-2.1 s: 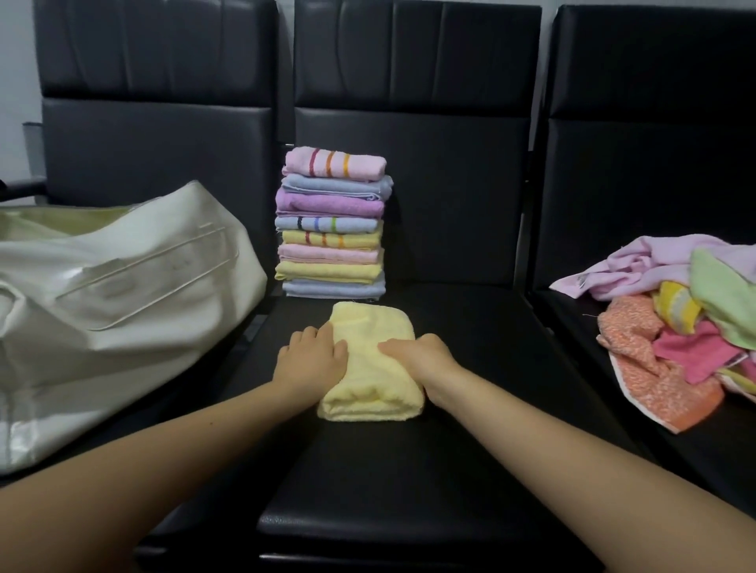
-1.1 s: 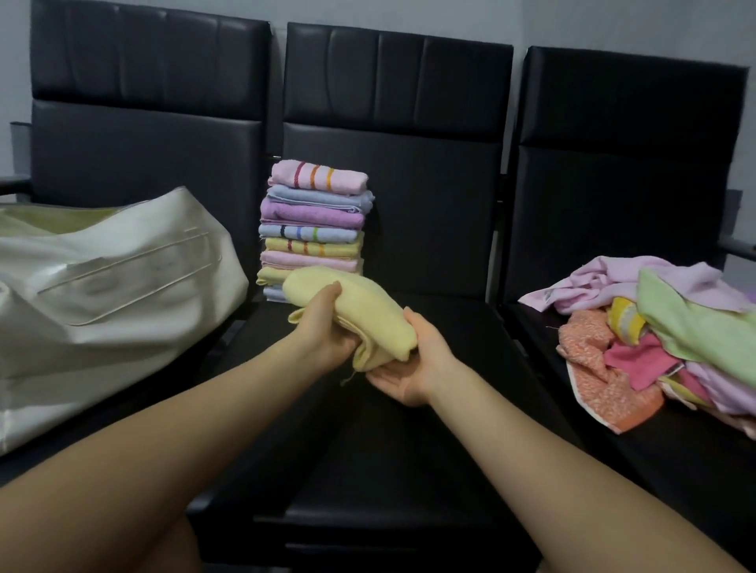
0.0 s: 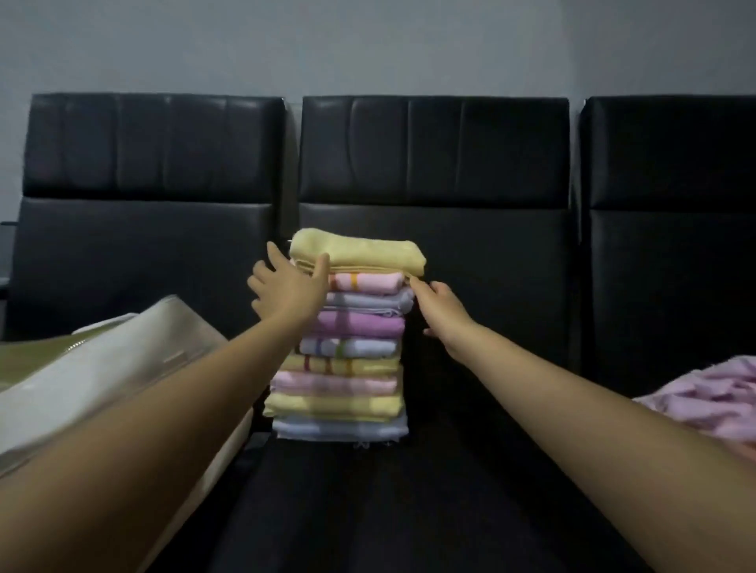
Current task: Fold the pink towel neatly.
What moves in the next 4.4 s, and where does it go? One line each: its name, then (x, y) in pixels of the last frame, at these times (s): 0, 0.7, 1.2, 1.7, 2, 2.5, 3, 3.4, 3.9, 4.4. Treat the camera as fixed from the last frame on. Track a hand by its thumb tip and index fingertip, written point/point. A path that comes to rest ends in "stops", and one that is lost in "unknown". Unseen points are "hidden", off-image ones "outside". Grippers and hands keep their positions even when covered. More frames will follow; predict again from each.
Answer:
pink towel: (715, 390) (715, 390) (715, 373) (747, 320) (665, 246) (509, 336) (449, 504) (427, 511) (445, 508) (441, 508)
left hand: (322, 254)/(271, 245) outside (741, 507)/outside (743, 412)/outside (735, 212)/outside (517, 184)/(527, 173) (374, 491)/(382, 501) (353, 494)/(331, 485) (341, 480)/(348, 504) (389, 543)/(355, 556)
right hand: (411, 279)/(423, 286) outside outside outside outside outside (577, 509)/(568, 518) (544, 531)/(557, 555) outside (561, 500)/(549, 518)

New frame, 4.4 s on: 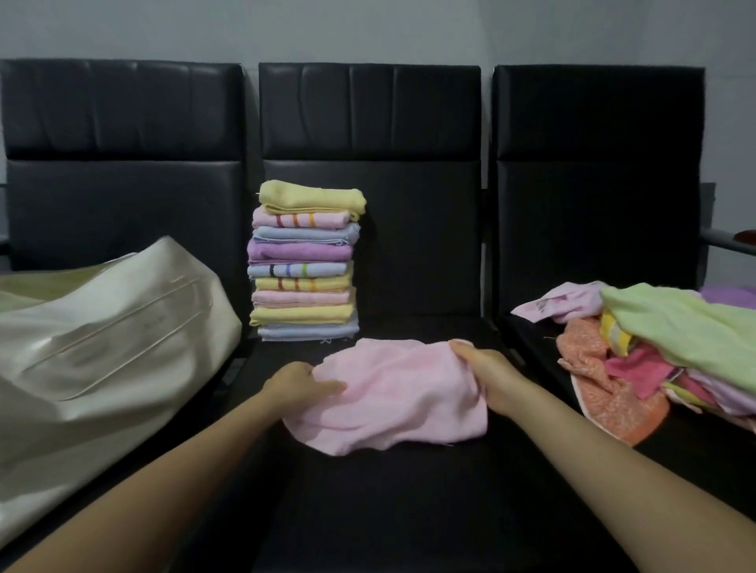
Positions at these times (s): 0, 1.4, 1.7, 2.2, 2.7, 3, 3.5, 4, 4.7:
pink towel: (392, 395) (389, 448) (394, 450) (410, 464) (403, 475) (399, 462) (411, 477) (411, 467) (404, 455)
left hand: (343, 382)/(322, 393) (322, 364)/(305, 391) (327, 338)/(325, 341) (309, 321)/(317, 326) (343, 382)/(326, 390) (315, 329)/(320, 331) (299, 387)/(289, 388) (346, 377)/(334, 383) (285, 341)/(296, 329)
right hand: (446, 342)/(442, 357) (407, 357)/(420, 360) (410, 345)/(416, 356) (501, 306)/(495, 320) (429, 367)/(449, 364) (453, 323)/(447, 324) (465, 390)/(477, 397) (449, 374)/(456, 381) (479, 338)/(478, 327)

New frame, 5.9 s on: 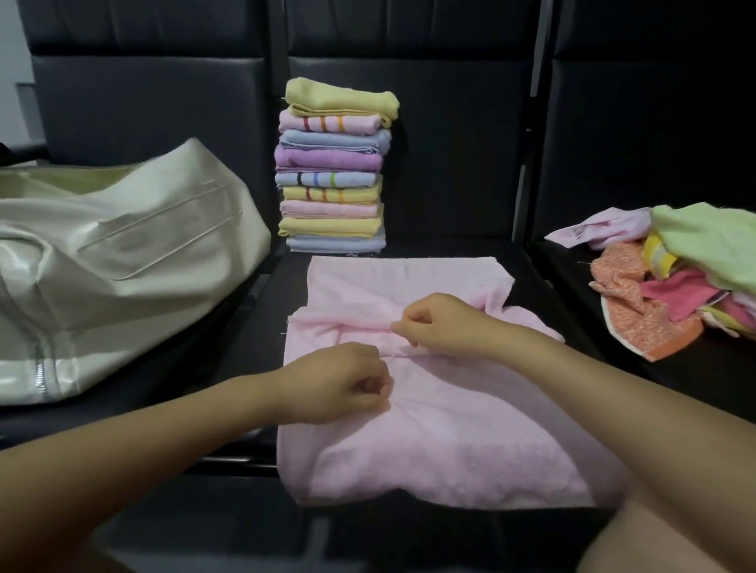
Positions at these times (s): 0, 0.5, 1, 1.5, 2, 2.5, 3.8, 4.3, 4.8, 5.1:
pink towel: (425, 378) (410, 341) (404, 324) (407, 306) (404, 307) (412, 303) (405, 343) stops
left hand: (389, 401)/(367, 399) (363, 331)/(359, 329) (396, 383)/(380, 365) (365, 310)/(368, 331) (335, 257)/(312, 278) (341, 252)/(331, 269) (336, 291)/(309, 303) (334, 298)/(328, 300) (317, 307)/(309, 307) (309, 312)/(296, 323)
right hand: (393, 324)/(425, 340) (402, 368)/(430, 368) (434, 315)/(439, 315) (389, 340)/(397, 337) (468, 291)/(478, 301) (484, 260)/(493, 288) (492, 284)/(495, 295) (484, 291)/(487, 290) (486, 295)/(488, 296) (497, 299)/(493, 299)

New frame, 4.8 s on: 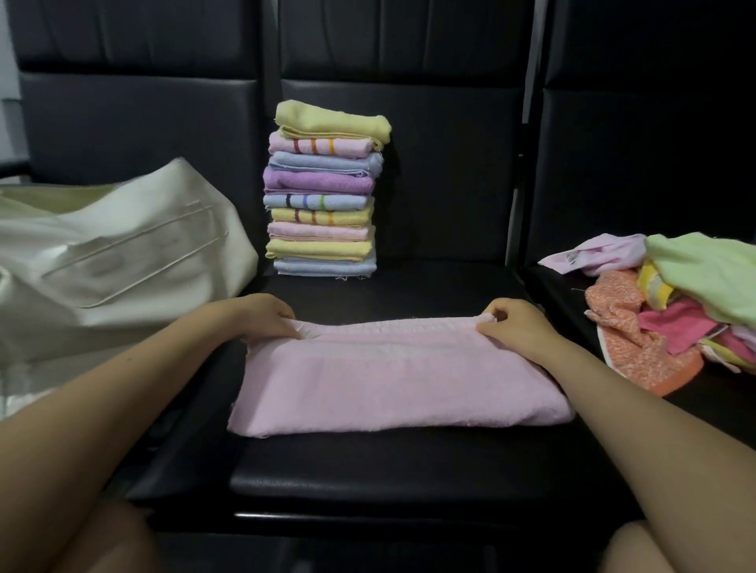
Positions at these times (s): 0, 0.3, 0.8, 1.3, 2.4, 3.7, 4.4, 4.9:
pink towel: (396, 376) (393, 379) (387, 364) (409, 217) (406, 385) (385, 360) (382, 361) (375, 328)
left hand: (302, 335)/(293, 336) (292, 341)/(278, 352) (292, 284)/(282, 302) outside (317, 273)/(312, 270) (259, 379)/(258, 377) (286, 446)/(278, 428) (309, 276)/(292, 288)
right hand: (479, 324)/(481, 325) (490, 329)/(486, 330) (509, 301)/(500, 302) outside (474, 271)/(494, 251) (339, 471)/(334, 405) (326, 416)/(329, 425) (436, 314)/(449, 324)

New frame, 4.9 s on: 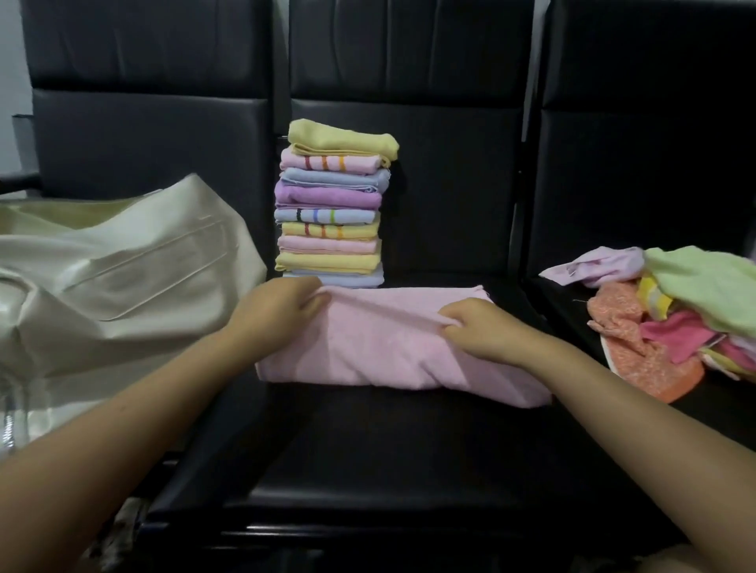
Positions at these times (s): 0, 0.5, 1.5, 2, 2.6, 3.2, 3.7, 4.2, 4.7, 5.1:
pink towel: (390, 339) (399, 338) (405, 337) (406, 340) (397, 340) (393, 340) (386, 340) (414, 345) (367, 339) (371, 349)
left hand: (325, 289)/(307, 300) (311, 296)/(318, 312) (317, 280)/(322, 286) (318, 297)/(313, 285) (378, 337)/(382, 325) (380, 318)/(382, 302) (379, 334)/(380, 318) (373, 306)/(388, 311) (351, 306)/(353, 313) (345, 319)/(342, 334)
right hand: (448, 325)/(462, 335) (503, 317)/(496, 327) (500, 287)/(491, 291) (481, 312)/(504, 314) (469, 298)/(464, 293) (419, 324)/(422, 300) (420, 331)/(431, 321) (440, 295)/(437, 301) (397, 333)/(407, 316) (371, 330)/(404, 337)

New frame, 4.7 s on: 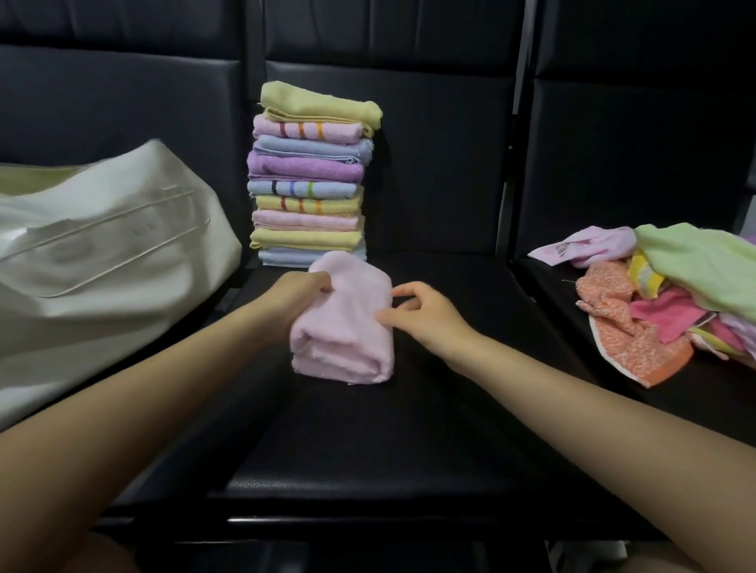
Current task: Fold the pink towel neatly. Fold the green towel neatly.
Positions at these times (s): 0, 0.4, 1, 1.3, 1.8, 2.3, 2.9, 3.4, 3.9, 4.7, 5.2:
pink towel: (345, 319) (350, 329) (346, 321) (355, 330) (393, 300) (392, 295) (434, 254) (434, 254) (434, 254) (434, 254) hidden
light green towel: (699, 265) (699, 265) (699, 265) (699, 265) (699, 265) (699, 265) (699, 265) (699, 265) outside (544, 43) (419, 225)
left hand: (329, 284)/(331, 292) (322, 298)/(320, 315) (319, 268)/(329, 279) (318, 302)/(329, 310) (362, 259)/(380, 296) (357, 259)/(374, 270) (400, 258)/(384, 260) (474, 281)/(485, 290) (626, 325)/(634, 337) outside (357, 63)/(341, 89)
right hand: (378, 312)/(389, 294) (350, 309)/(386, 318) (356, 322)/(357, 331) (355, 317)/(356, 327) (398, 293)/(392, 298) (429, 268)/(410, 289) (460, 262)/(466, 252) (623, 227)/(615, 214) outside/(749, 255) outside (397, 172)/(389, 216)

